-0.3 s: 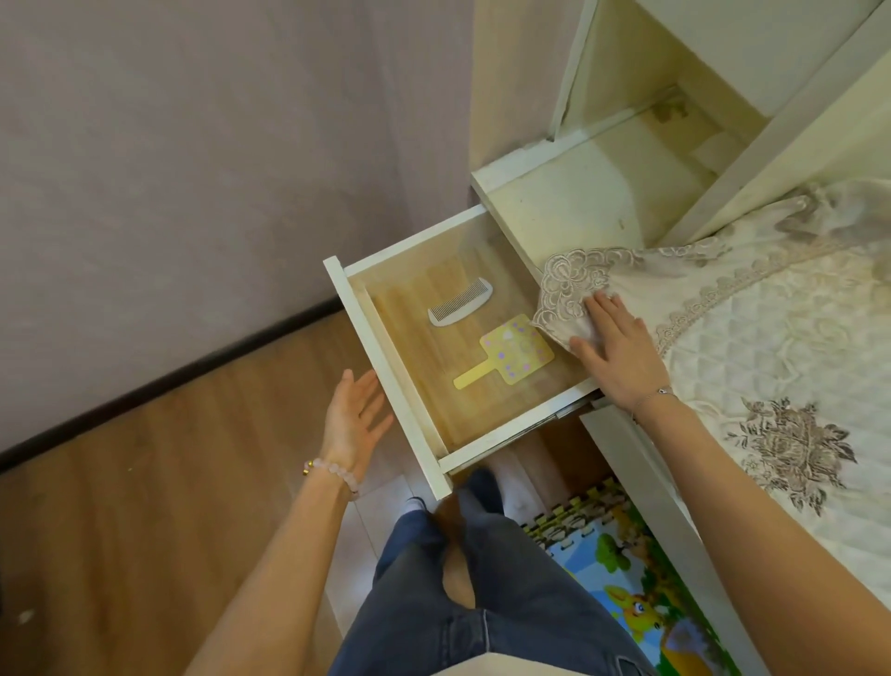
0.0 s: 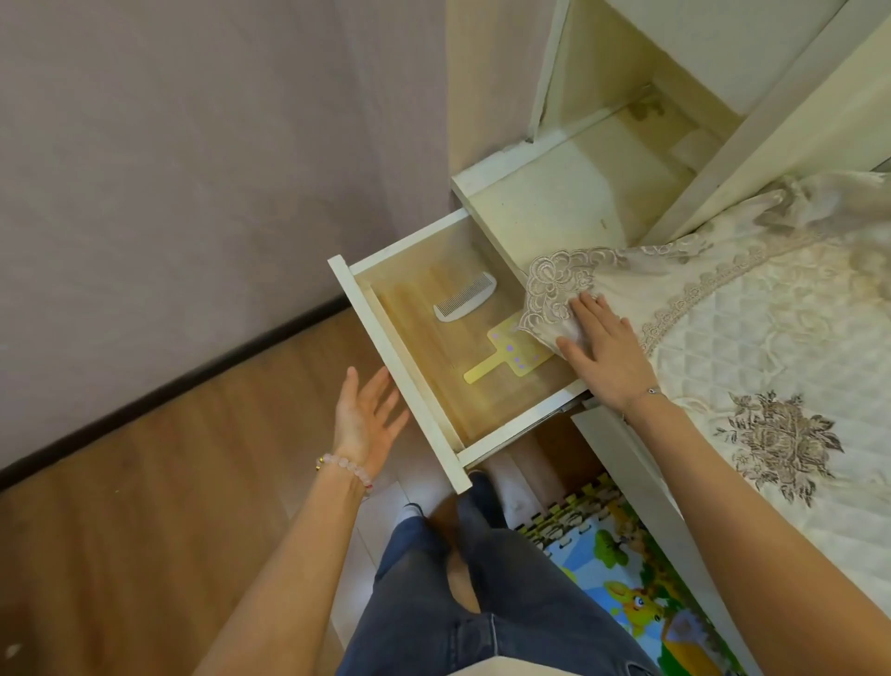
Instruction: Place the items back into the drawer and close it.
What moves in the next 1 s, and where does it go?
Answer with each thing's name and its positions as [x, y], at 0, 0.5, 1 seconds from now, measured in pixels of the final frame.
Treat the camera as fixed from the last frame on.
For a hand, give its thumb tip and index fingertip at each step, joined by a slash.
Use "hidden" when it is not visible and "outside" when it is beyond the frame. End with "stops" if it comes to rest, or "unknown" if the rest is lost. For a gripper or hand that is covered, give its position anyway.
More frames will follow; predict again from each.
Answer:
white wooden drawer: [448, 348] [492, 311] [498, 272]
left hand: [359, 366]/[395, 366] [450, 307]/[486, 320] [491, 287]/[524, 301]

